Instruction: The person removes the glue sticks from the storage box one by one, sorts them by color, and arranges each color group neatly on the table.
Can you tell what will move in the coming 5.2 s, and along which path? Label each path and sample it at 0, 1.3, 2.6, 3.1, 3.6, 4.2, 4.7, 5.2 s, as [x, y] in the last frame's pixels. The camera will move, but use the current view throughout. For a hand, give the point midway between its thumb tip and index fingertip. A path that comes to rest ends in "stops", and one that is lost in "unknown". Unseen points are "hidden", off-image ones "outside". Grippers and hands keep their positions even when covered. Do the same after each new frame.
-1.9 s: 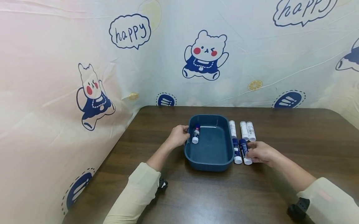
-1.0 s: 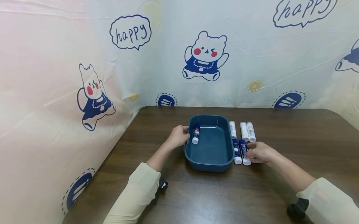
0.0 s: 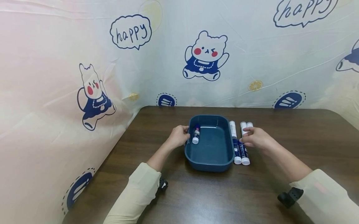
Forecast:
right hand: [236, 136] [206, 124] [192, 126] [193, 128] [192, 132] stops

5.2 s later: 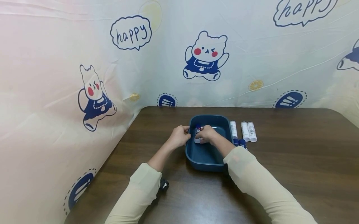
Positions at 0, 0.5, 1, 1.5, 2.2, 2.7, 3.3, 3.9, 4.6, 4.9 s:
blue glue stick with white base: [198, 133] [198, 131] [200, 129] [198, 125] [202, 122] [206, 125] [215, 126] [224, 127] [241, 130] [248, 134]
right hand: [192, 134] [192, 131] [195, 129] [194, 126] [199, 123] [203, 125] [212, 127] [222, 129] [240, 131] [246, 135]

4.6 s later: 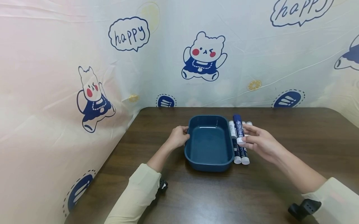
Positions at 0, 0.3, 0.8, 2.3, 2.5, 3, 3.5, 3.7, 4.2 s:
blue glue stick with white base: [239, 129] [246, 133] [251, 138] [252, 151] [252, 151] [251, 152] [251, 151] [250, 152] hidden
right hand: [238, 131] [244, 134] [248, 140] [251, 153] stops

